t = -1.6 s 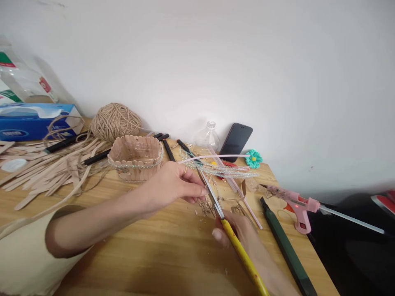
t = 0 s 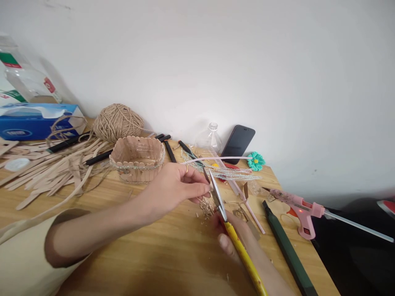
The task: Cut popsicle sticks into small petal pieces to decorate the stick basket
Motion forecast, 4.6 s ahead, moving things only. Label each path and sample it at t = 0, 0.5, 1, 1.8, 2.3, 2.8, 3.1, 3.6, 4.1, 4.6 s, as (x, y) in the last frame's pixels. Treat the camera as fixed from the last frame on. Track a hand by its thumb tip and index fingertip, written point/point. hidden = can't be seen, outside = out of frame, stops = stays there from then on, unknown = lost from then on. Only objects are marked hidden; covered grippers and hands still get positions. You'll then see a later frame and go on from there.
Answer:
right hand: (212, 230)/(216, 234) (215, 233)/(222, 241) (212, 232)/(226, 239) (210, 232)/(222, 241) (209, 231)/(226, 241) (208, 226)/(230, 243) (225, 231)/(228, 249) (221, 237)/(219, 243) (221, 238)/(222, 242) (219, 240)/(227, 243)

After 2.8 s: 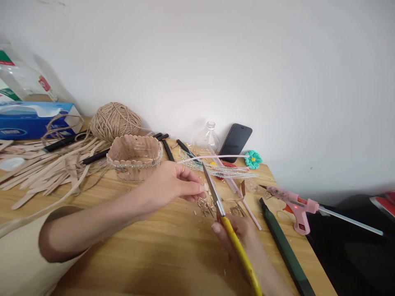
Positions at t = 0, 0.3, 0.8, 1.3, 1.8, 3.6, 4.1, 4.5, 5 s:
scissors with red and yellow handles: (223, 218) (228, 217) (225, 222) (225, 221) (225, 222) (223, 209) (223, 206) (241, 203) (265, 198)
right hand: (206, 223)/(227, 239) (221, 227)/(225, 245) (217, 232)/(217, 239) (218, 234)/(219, 238) (216, 235)/(224, 239) (215, 212)/(222, 238) (217, 212)/(219, 231) unknown

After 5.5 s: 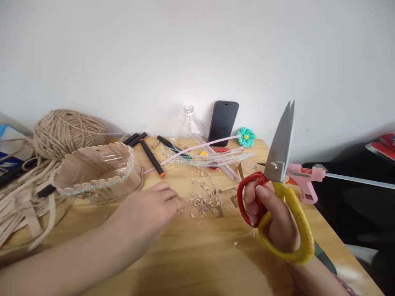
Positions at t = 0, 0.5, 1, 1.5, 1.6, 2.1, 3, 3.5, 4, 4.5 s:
scissors with red and yellow handles: (273, 184) (278, 184) (270, 186) (270, 189) (267, 189) (270, 187) (298, 190) (287, 186) (278, 183) (282, 183)
bunch of silver and pink pipe cleaners: (209, 158) (209, 158) (209, 158) (209, 158) (209, 158) (209, 158) (209, 158) (209, 157) (209, 158) (207, 138)
left hand: (176, 205)/(181, 213) (196, 184)/(199, 189) (181, 201)/(185, 205) (162, 227)/(165, 239) (158, 228)/(160, 238) (108, 209)/(116, 218) (187, 172)/(193, 169) (179, 167)/(181, 168) (177, 161)/(182, 159) (174, 147)/(177, 149)
right hand: (253, 184)/(250, 209) (260, 185)/(254, 207) (251, 186)/(249, 209) (251, 189)/(252, 215) (249, 188)/(249, 212) (251, 184)/(249, 212) (271, 186)/(266, 212) unknown

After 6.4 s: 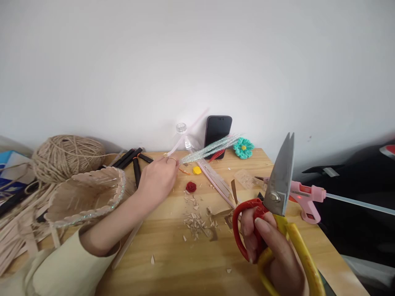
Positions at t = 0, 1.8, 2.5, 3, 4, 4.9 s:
scissors with red and yellow handles: (275, 215) (372, 227) (330, 217) (316, 214) (202, 218) (191, 220)
small wooden petal piece: hidden hidden hidden hidden (159, 204) (173, 212)
bunch of silver and pink pipe cleaners: (201, 153) (196, 167) stops
left hand: (175, 163)/(173, 165) (200, 188)/(210, 194) (190, 198)/(192, 205) (192, 202)/(196, 208) (160, 205)/(158, 204) (173, 210)/(171, 213)
right hand: (253, 215)/(249, 240) (348, 226)/(318, 247) (303, 218)/(287, 241) (293, 213)/(278, 236) (181, 232)/(189, 239) unknown

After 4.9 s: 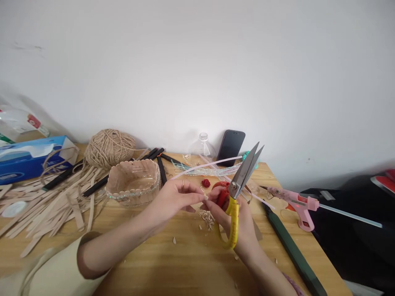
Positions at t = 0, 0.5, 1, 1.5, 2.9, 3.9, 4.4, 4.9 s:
scissors with red and yellow handles: (217, 206) (213, 206) (209, 209) (211, 207) (211, 206) (208, 208) (209, 207) (217, 204)
small wooden petal piece: (206, 197) (195, 181) (192, 179) (191, 178) (190, 176) (194, 179) (194, 180) (180, 211)
left hand: (207, 195)/(204, 198) (196, 181)/(193, 182) (194, 177)/(190, 175) (193, 178)/(192, 173) (191, 174)/(190, 176) (194, 177)/(193, 180) (194, 179)/(195, 183) (182, 212)/(179, 215)

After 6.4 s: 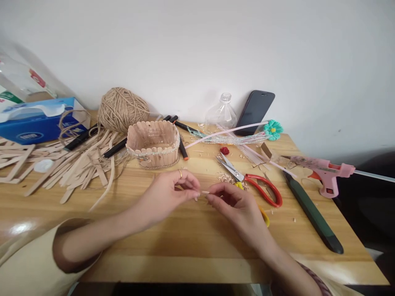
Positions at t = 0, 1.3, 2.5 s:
small wooden petal piece: (196, 199) (202, 191) (203, 193)

